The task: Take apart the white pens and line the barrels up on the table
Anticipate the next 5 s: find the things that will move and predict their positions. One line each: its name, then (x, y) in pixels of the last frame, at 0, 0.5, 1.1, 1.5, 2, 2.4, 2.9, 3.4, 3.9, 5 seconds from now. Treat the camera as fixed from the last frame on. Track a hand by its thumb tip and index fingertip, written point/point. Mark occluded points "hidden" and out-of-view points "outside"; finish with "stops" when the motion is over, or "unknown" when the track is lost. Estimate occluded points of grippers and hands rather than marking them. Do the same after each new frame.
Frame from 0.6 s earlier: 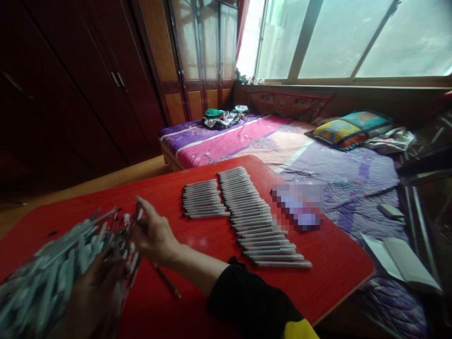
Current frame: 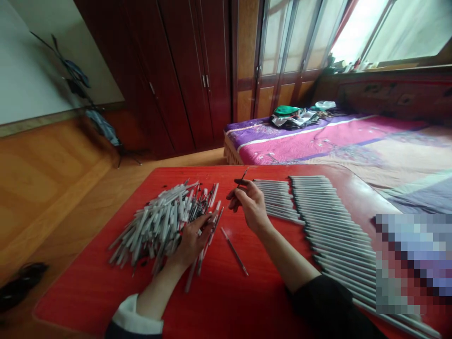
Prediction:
white pen barrel: (247, 188) (245, 216) (241, 217) (236, 205) hidden hidden hidden (202, 221) (205, 226) (204, 226)
left hand: (212, 224)/(215, 214) (199, 215)/(203, 209) (204, 220)/(208, 213) (202, 215)/(204, 211) (179, 207)/(181, 204) (179, 207)/(181, 202) (188, 211)/(190, 206) (208, 223)/(213, 216) stops
right hand: (236, 190)/(236, 182) (227, 210)/(218, 210) (225, 214)/(222, 217) (221, 198)/(217, 202) (213, 205)/(213, 207) (201, 202)/(204, 203) (208, 207)/(206, 205) (221, 211)/(223, 206) (219, 214)/(220, 211) (216, 218)/(217, 214)

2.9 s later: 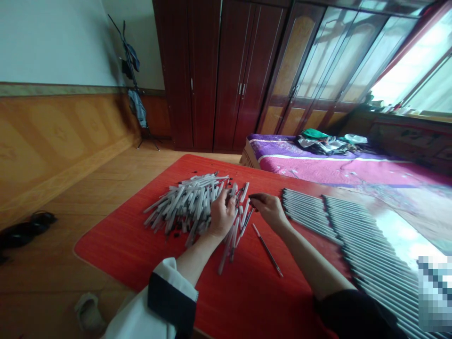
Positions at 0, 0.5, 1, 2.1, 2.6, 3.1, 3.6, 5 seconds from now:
left hand: (234, 197)/(236, 193) (254, 214)/(258, 208) (255, 217)/(259, 211) (254, 216)/(255, 211) stops
right hand: (249, 199)/(246, 198) (274, 204)/(273, 201) (269, 207)/(268, 205) (265, 210)/(264, 207) (266, 210)/(262, 207) (266, 208)/(261, 208) stops

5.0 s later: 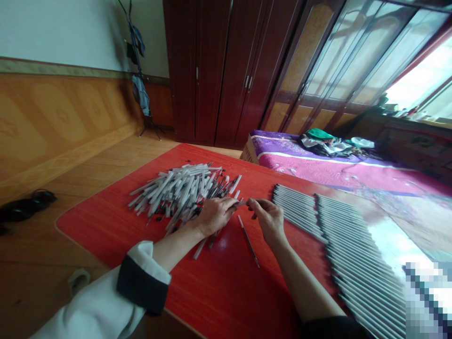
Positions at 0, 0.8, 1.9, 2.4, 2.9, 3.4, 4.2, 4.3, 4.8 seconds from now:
white pen barrel: (229, 206) (227, 205) (206, 180) (204, 177) (203, 179) (223, 190) (238, 200) (238, 201) (240, 204)
thin pen refill: hidden hidden hidden (229, 214) (235, 231) (241, 236) stops
left hand: (237, 207)/(240, 204) (237, 206)/(240, 203) (213, 178)/(211, 178) (210, 177)/(209, 178) (211, 178)/(209, 178) (223, 183)/(221, 183) (232, 192)/(229, 192) (233, 193)/(229, 193) (234, 195)/(231, 195)
right hand: (250, 200)/(247, 202) (249, 202)/(246, 201) (241, 226)/(246, 229) (230, 199)/(230, 199) (229, 202)/(231, 201) (248, 209)/(246, 206) (250, 214)/(246, 215) stops

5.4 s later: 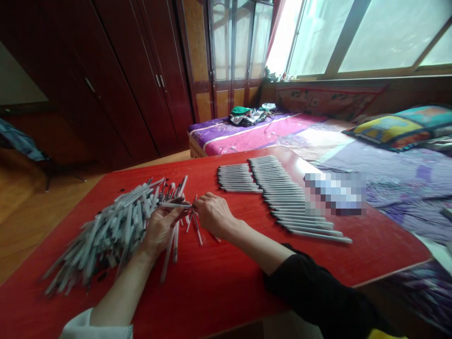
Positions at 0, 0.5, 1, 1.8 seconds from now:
white pen barrel: (177, 205) (238, 194) (234, 193) (240, 192)
bunch of small black pen parts: (178, 201) (174, 199) (175, 200) (161, 197)
left hand: (183, 206)/(182, 199) (181, 206)/(181, 198) (182, 207)/(181, 200) (168, 201)/(168, 196)
right hand: (199, 208)/(199, 211) (254, 194)/(251, 196) (248, 193)/(244, 195) (210, 222)/(208, 214)

